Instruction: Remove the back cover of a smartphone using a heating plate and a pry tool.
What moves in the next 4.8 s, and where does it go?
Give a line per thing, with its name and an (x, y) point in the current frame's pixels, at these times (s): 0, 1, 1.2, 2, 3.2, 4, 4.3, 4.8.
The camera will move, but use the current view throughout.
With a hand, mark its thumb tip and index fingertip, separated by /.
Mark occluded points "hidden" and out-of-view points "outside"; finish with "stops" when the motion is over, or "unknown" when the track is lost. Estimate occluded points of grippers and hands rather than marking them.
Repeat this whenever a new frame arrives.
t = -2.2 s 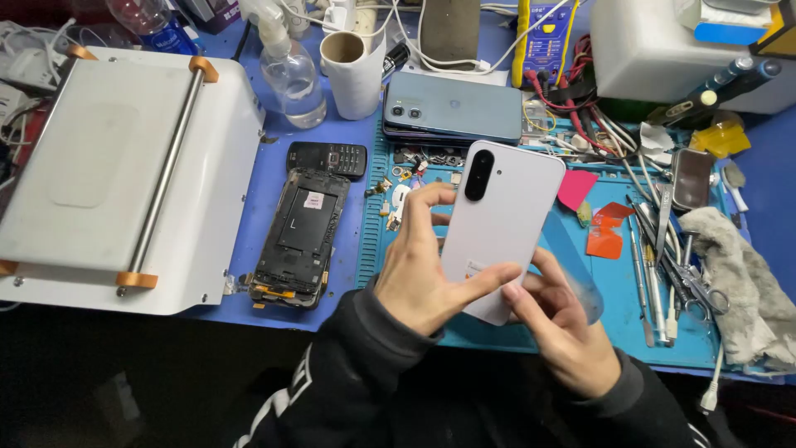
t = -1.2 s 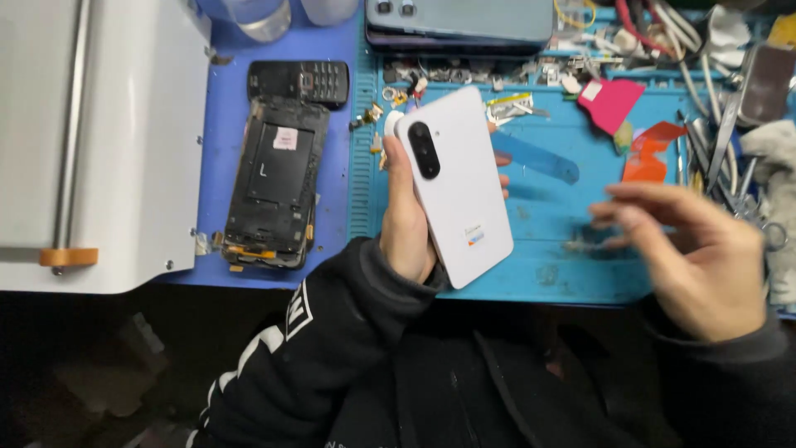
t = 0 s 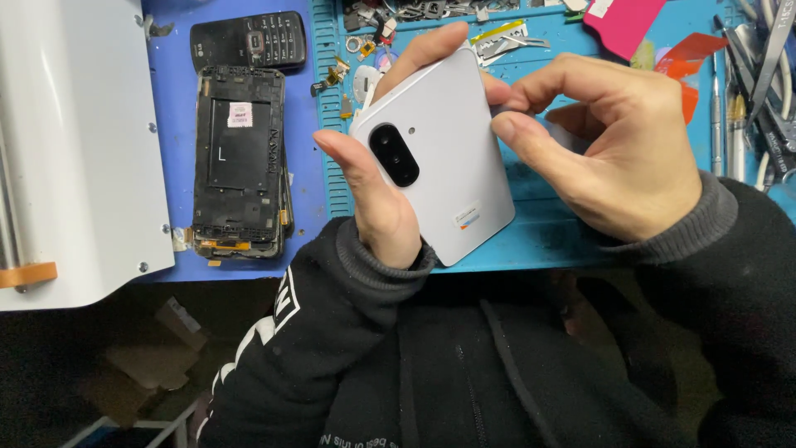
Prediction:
white smartphone: (435, 159) (429, 157) (426, 155) (420, 161) (424, 167) (419, 165) (417, 163) (426, 167)
thin translucent blue pry tool: (547, 127) (559, 205) (558, 209) (551, 206) (540, 159) (545, 210) (548, 212) (543, 165)
left hand: (305, 151)/(447, 64) (291, 157)/(431, 73) (289, 158)/(427, 75) (310, 124)/(412, 71) (316, 129)/(437, 85) (304, 125)/(422, 76) (308, 125)/(416, 66) (324, 128)/(432, 66)
right hand: (508, 127)/(515, 115) (518, 202)/(528, 192) (519, 208)/(527, 197) (511, 197)/(519, 194) (494, 152)/(502, 148) (508, 223)/(522, 196) (513, 205)/(521, 200) (500, 156)/(510, 152)

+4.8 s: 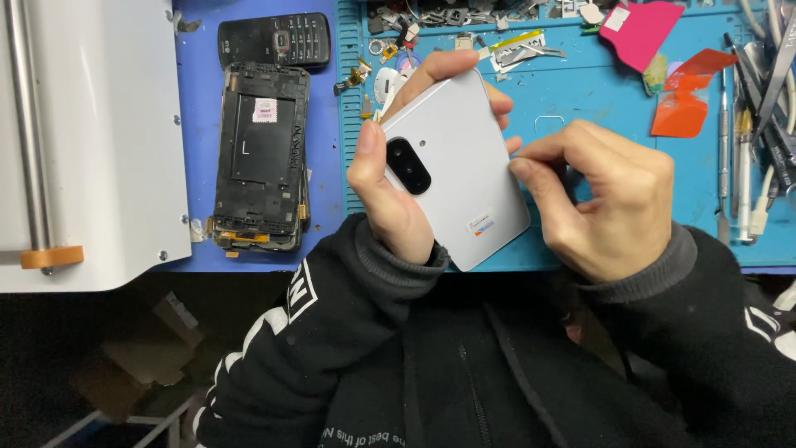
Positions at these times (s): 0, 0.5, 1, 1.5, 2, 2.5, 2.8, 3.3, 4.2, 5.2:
white smartphone: (454, 171) (456, 185) (448, 188) (447, 176) (462, 180) (460, 178) (459, 175) (462, 187) (469, 188) (463, 167)
thin translucent blue pry tool: (565, 173) (554, 140) (564, 207) (570, 222) (566, 162) (557, 125) (555, 114) (557, 112) (577, 208) (571, 201)
left hand: (360, 129)/(462, 75) (360, 132)/(464, 68) (340, 131)/(453, 70) (346, 119)/(459, 70) (362, 123)/(477, 72) (362, 121)/(470, 69) (360, 122)/(469, 67) (364, 123)/(471, 62) (369, 132)/(483, 68) (364, 124)/(464, 67)
right hand: (522, 163)/(532, 159) (504, 129)/(514, 124) (527, 203)/(530, 194) (533, 213)/(539, 206) (521, 148)/(527, 143) (514, 105)/(512, 98) (509, 97)/(507, 86) (508, 96)/(508, 83) (538, 199)/(547, 191) (535, 189)/(539, 186)

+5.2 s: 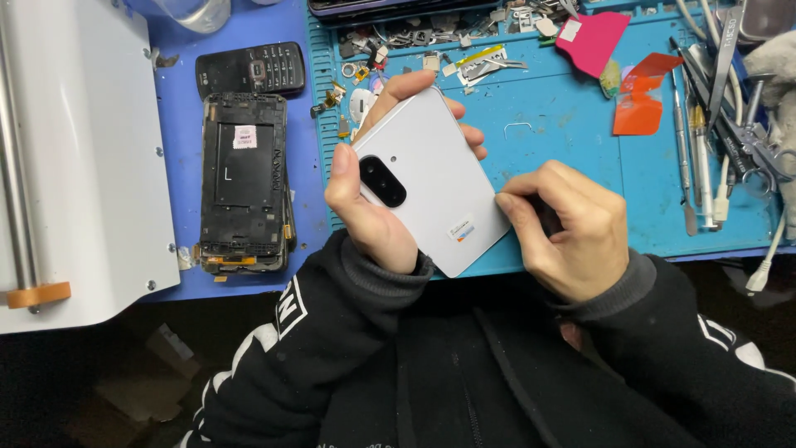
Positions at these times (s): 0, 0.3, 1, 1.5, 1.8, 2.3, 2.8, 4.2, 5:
thin translucent blue pry tool: (540, 207) (524, 176) (550, 224) (550, 217) (550, 226) (542, 215) (548, 225) (545, 224) (538, 215)
left hand: (333, 147)/(426, 89) (340, 151)/(432, 97) (332, 153)/(423, 103) (334, 154)/(429, 109) (330, 155)/(424, 103) (330, 156)/(420, 96) (326, 151)/(415, 101) (322, 155)/(414, 102) (321, 148)/(414, 84)
right hand: (506, 197)/(509, 194) (489, 164)/(495, 164) (515, 213)/(519, 209) (513, 206)/(516, 203) (516, 217)/(522, 215) (506, 207)/(511, 203) (512, 213)/(519, 211) (511, 215)/(517, 211) (503, 204)/(509, 202)

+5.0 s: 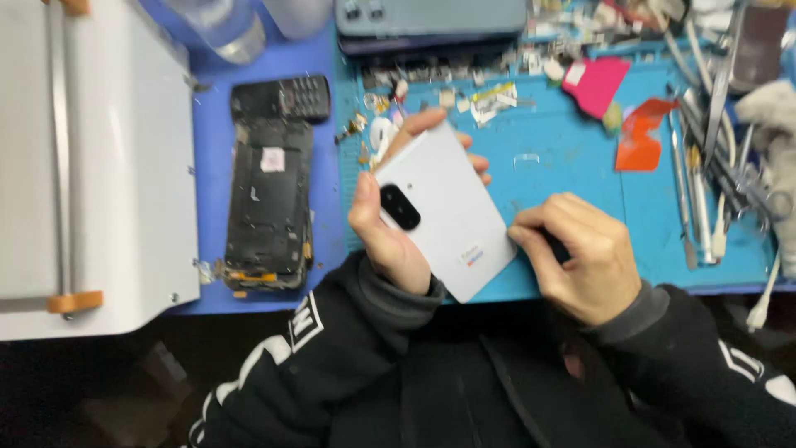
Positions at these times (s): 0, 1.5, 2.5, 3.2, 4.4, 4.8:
white smartphone: (445, 212) (436, 198) (434, 198) (438, 202) (435, 218) (434, 216)
thin translucent blue pry tool: (551, 241) (550, 234) (547, 233) (543, 225) (534, 225) (549, 252)
left hand: (357, 175)/(439, 120) (349, 176)/(431, 137) (347, 177)/(425, 130) (351, 178)/(430, 136) (342, 178)/(427, 123) (341, 176)/(425, 116)
right hand: (517, 230)/(524, 228) (514, 223)/(525, 223) (514, 225)/(519, 223) (508, 214)/(515, 216) (500, 215)/(505, 211) (516, 246)/(521, 240)

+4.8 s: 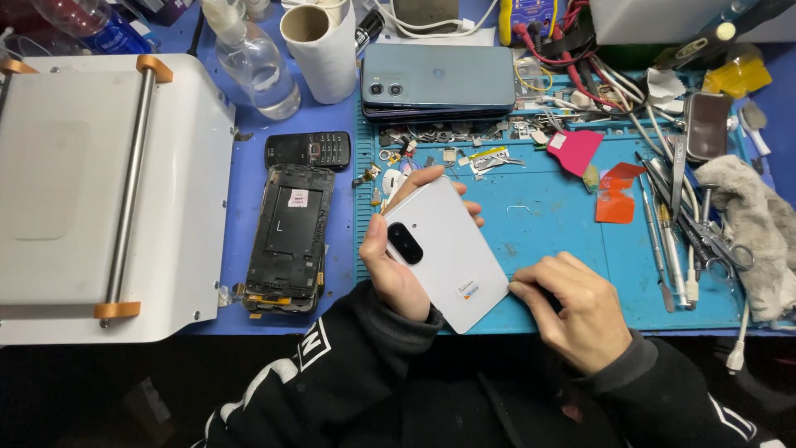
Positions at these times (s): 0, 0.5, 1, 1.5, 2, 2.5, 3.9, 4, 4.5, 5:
white smartphone: (446, 254) (449, 210) (435, 214) (435, 215) (426, 213) (433, 209) (429, 207) (432, 208) (433, 220) (417, 224)
thin translucent blue pry tool: (547, 295) (561, 279) (556, 288) (549, 283) (547, 280) (548, 286) (548, 284) (545, 286) (543, 290) (537, 279)
left hand: (369, 215)/(441, 171) (379, 186)/(450, 143) (375, 208)/(469, 202) (380, 207)/(469, 196) (371, 217)/(467, 207) (378, 209)/(470, 204) (371, 219)/(470, 197) (374, 218)/(474, 198) (370, 215)/(474, 200) (364, 244)/(442, 186)
right hand: (517, 289)/(522, 283) (525, 272)/(528, 271) (523, 278)/(520, 282) (515, 273)/(515, 278) (513, 270)/(515, 275) (515, 276)/(510, 284) (517, 273)/(510, 283) (515, 277)/(508, 287) (511, 278)/(504, 294) (509, 264)/(497, 280)

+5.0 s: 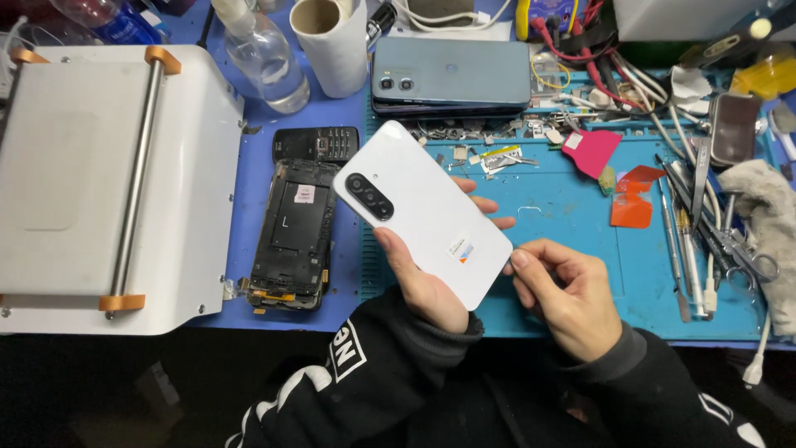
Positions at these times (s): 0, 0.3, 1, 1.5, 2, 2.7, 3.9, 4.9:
white smartphone: (425, 214) (437, 191) (434, 199) (438, 189) (448, 177) (431, 186) (441, 177) (435, 166)
thin translucent blue pry tool: (547, 273) (558, 272) (554, 273) (556, 272) (554, 271) (549, 275) (535, 273) (530, 273)
left hand: (371, 233)/(452, 175) (376, 201)/(474, 175) (386, 244)/(461, 178) (378, 212)/(466, 160) (390, 179)/(488, 156) (380, 213)/(457, 155) (399, 179)/(485, 145) (389, 185)/(464, 136)
right hand: (519, 257)/(507, 273) (522, 257)/(514, 274) (522, 255)/(509, 271) (524, 256)/(513, 273) (523, 258)/(512, 274) (517, 258)/(504, 273) (508, 259)/(494, 276) (503, 262)/(491, 279)

